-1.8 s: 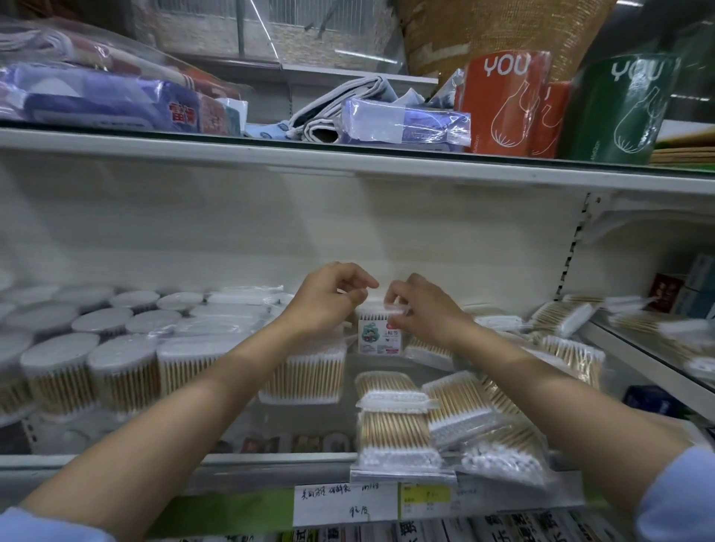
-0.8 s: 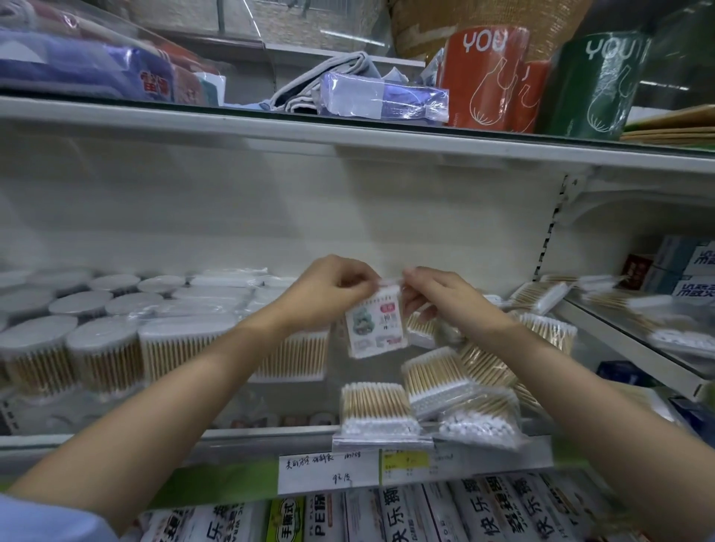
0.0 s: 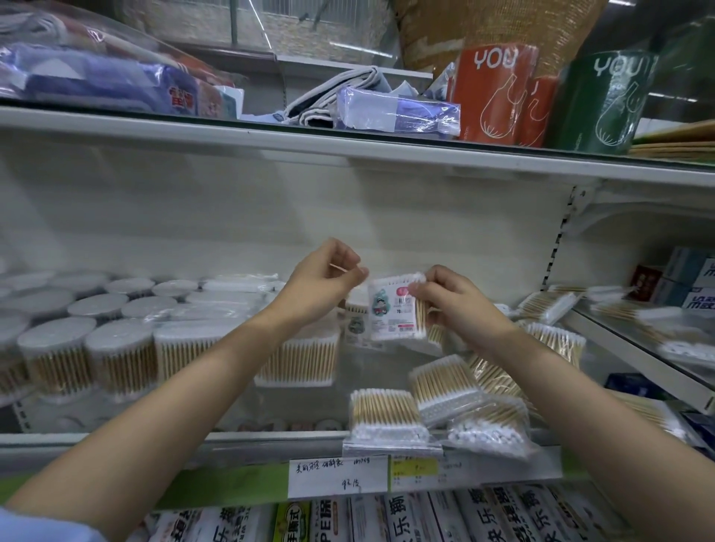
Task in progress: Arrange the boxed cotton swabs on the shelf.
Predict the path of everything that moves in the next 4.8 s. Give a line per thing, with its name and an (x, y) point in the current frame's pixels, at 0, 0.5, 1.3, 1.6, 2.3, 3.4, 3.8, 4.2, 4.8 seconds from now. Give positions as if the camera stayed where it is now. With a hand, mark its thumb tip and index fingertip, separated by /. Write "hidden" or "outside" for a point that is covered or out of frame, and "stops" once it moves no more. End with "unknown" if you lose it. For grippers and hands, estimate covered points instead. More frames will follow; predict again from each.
bag of cotton swabs: (397, 307) (379, 298) (391, 302) (376, 333) (372, 361) stops
bag of cotton swabs: (387, 416) (387, 416) (387, 416) (387, 416) (387, 416) (387, 340) (379, 337) (400, 317) (384, 311)
left hand: (365, 265)/(361, 265) (364, 267)/(373, 279) (374, 266)/(391, 279) (351, 273)/(365, 278) (383, 320)/(385, 328) (384, 291)/(374, 296) (382, 286)/(375, 292) (392, 270)/(379, 285) (367, 280)/(384, 279)
right hand: (405, 287)/(415, 292) (401, 284)/(402, 283) (384, 294)/(391, 290) (390, 310)/(386, 300) (387, 305)/(387, 280) (403, 301)/(390, 324) (397, 303)/(387, 322) (406, 279)/(414, 299) (406, 288)/(423, 290)

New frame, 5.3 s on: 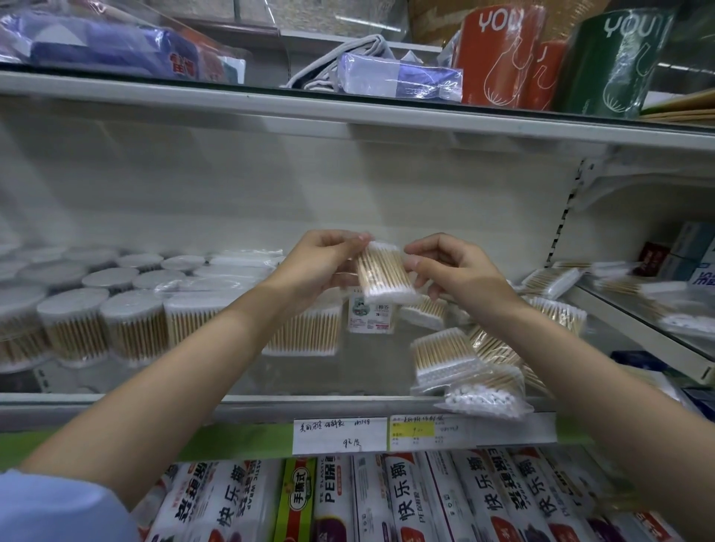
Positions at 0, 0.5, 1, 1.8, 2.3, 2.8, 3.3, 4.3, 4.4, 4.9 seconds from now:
bag of cotton swabs: (384, 272) (385, 307) (381, 323) stops
bag of cotton swabs: (445, 358) (445, 358) (445, 358) (454, 322) (461, 297) (475, 288) (464, 290) (469, 273) (470, 274) (451, 278)
left hand: (368, 236)/(378, 249) (370, 261)/(385, 274) (383, 278)/(390, 285) (445, 312)/(446, 323) (444, 254)/(439, 266) (430, 244)/(414, 254) (435, 289)/(431, 268) (416, 283)/(426, 259) (416, 282)/(423, 262) (420, 260)/(420, 262)
right hand: (408, 257)/(405, 255) (393, 287)/(390, 281) (395, 284)/(391, 262) (461, 317)/(444, 302) (470, 279)/(471, 267) (471, 266)/(480, 257) (467, 266)/(468, 257) (464, 277)/(467, 260) (463, 277)/(460, 268) (424, 271)/(425, 260)

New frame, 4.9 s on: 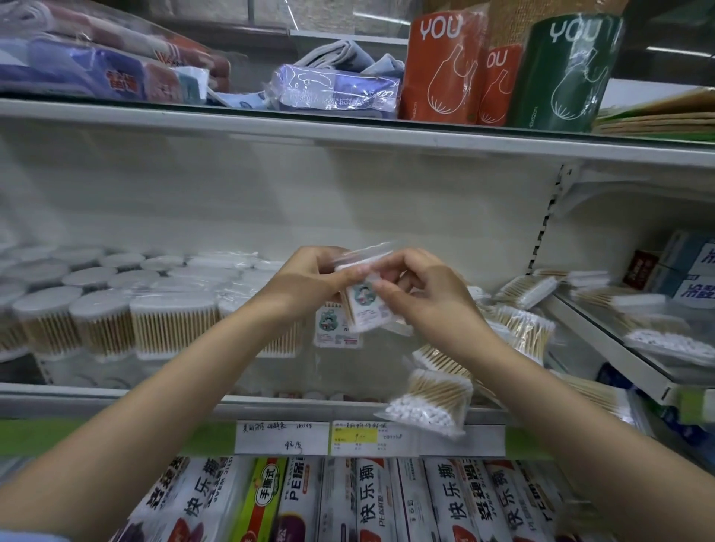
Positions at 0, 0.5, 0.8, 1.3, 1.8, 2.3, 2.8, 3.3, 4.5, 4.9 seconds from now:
bag of cotton swabs: (366, 291) (331, 329) (332, 334) (354, 347) (354, 347) (354, 347) (354, 347) (354, 347) hidden hidden
bag of cotton swabs: (431, 402) (431, 402) (431, 402) (440, 411) (411, 336) (400, 320) (398, 309) (398, 316) (352, 327) (323, 332)
left hand: (370, 267)/(374, 269) (336, 303)/(337, 289) (335, 304)/(339, 275) (455, 438)/(454, 388) (412, 318)/(415, 317) (383, 268)/(394, 295) (411, 305)/(399, 296) (379, 302)/(385, 309) (337, 307)/(332, 278) (337, 298)/(330, 288)
right hand: (370, 279)/(371, 268) (352, 310)/(359, 304) (358, 310)/(357, 299) (428, 304)/(416, 301) (419, 305)/(409, 314) (407, 321)/(405, 308) (402, 319)/(403, 308) (411, 311)/(429, 310) (357, 313)/(377, 306) (322, 325)/(332, 310)

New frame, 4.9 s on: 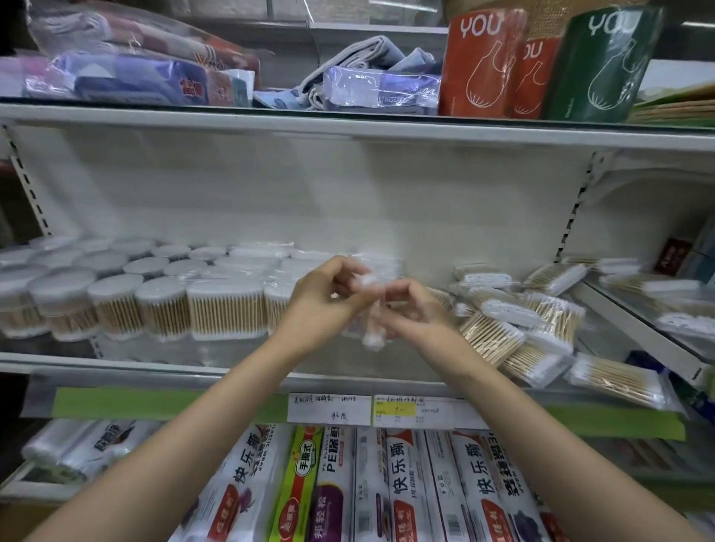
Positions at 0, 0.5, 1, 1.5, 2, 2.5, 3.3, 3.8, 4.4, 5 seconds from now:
bag of cotton swabs: (375, 310) (372, 327) (400, 323) (400, 323) (400, 323) (400, 323) (400, 323) (400, 323) hidden hidden
bag of cotton swabs: (503, 306) (503, 306) (505, 308) (507, 310) (490, 279) (480, 286) (501, 285) (484, 286) (461, 288) (372, 332)
left hand: (377, 283)/(371, 273) (374, 301)/(387, 287) (405, 296)/(410, 289) (493, 309)/(504, 290) (475, 254)/(486, 262) (470, 253)/(481, 273) (503, 270)/(488, 265) (474, 284)/(485, 274) (450, 277)/(455, 277) (357, 324)/(351, 326)
right hand: (364, 307)/(372, 294) (377, 318)/(391, 309) (424, 300)/(433, 288) (528, 295)/(517, 289) (513, 294)/(504, 292) (499, 297)/(484, 294) (509, 293)/(511, 290) (512, 292)/(529, 284) (490, 292)/(486, 274) (388, 337)/(400, 317)

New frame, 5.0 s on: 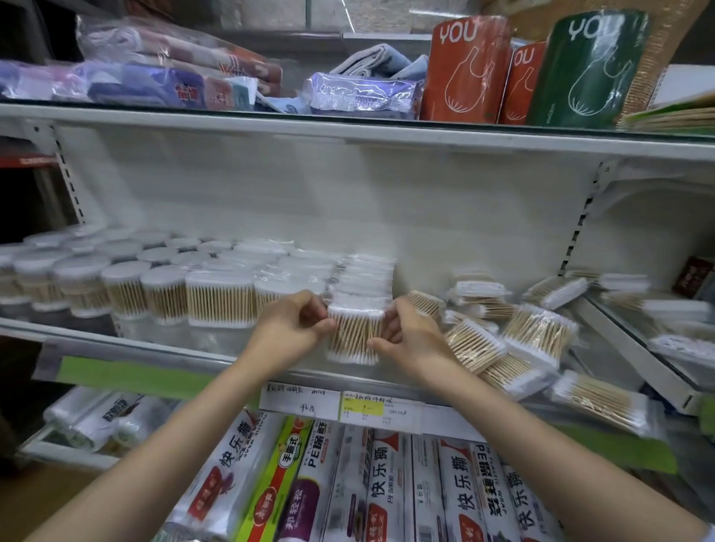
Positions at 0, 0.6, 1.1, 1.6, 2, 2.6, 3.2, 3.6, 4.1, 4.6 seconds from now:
bag of cotton swabs: (425, 305) (411, 304) (430, 278) (442, 263) (471, 279) (475, 288) (473, 270) (442, 259) (422, 275) (424, 285)
bag of cotton swabs: hidden hidden hidden hidden hidden hidden hidden (484, 288) (480, 280) (475, 271)
left hand: (336, 322)/(329, 323) (394, 253)/(403, 251) (421, 238)/(418, 233) (440, 244)/(445, 247) (478, 261)/(458, 254) (461, 255)/(460, 272) (452, 256)/(458, 246) (414, 229)/(434, 231) (399, 253)/(414, 261) (408, 245)/(428, 250)
right hand: (364, 337)/(378, 318) (408, 313)/(424, 307) (447, 248)/(438, 255) (463, 240)/(454, 253) (487, 236)/(482, 265) (505, 278)/(493, 271) (481, 255)/(469, 252) (446, 251)/(452, 241) (438, 268)/(440, 258) (460, 272)/(459, 258)

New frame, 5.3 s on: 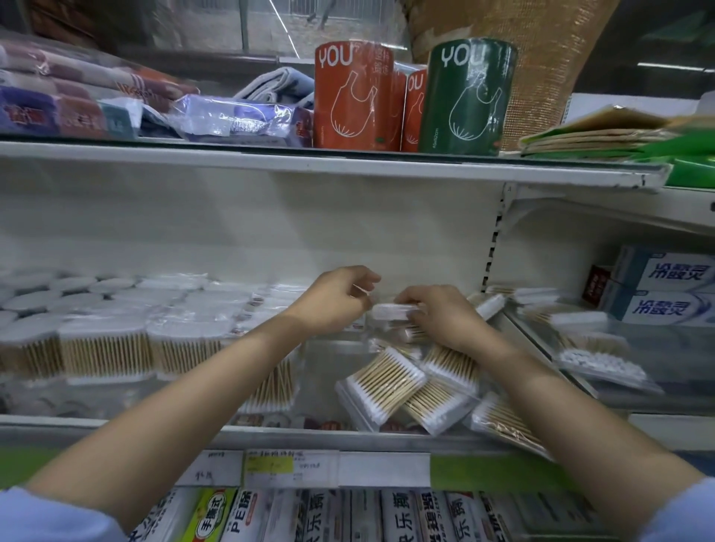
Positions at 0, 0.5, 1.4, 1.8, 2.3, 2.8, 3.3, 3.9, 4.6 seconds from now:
bag of cotton swabs: (395, 313) (393, 300) (392, 308) (392, 306) (389, 303) (380, 291) (344, 307) (344, 314) hidden
bag of cotton swabs: (411, 333) (411, 333) (411, 333) (411, 333) (411, 333) (411, 333) (407, 325) (402, 316) (406, 303)
left hand: (370, 293)/(379, 275) (376, 283)/(380, 287) (399, 292)/(384, 284) (367, 281)/(391, 296) (371, 295)/(365, 293) (361, 286)/(371, 267) (311, 280)/(341, 285) (336, 276)/(358, 282) (382, 288)/(365, 264)
right hand: (408, 310)/(393, 299) (410, 276)/(399, 288) (405, 272)/(399, 295) (405, 292)/(411, 295) (406, 302)/(405, 291) (368, 280)/(379, 290) (358, 300)/(361, 284) (402, 316)/(390, 303) (426, 296)/(414, 302)

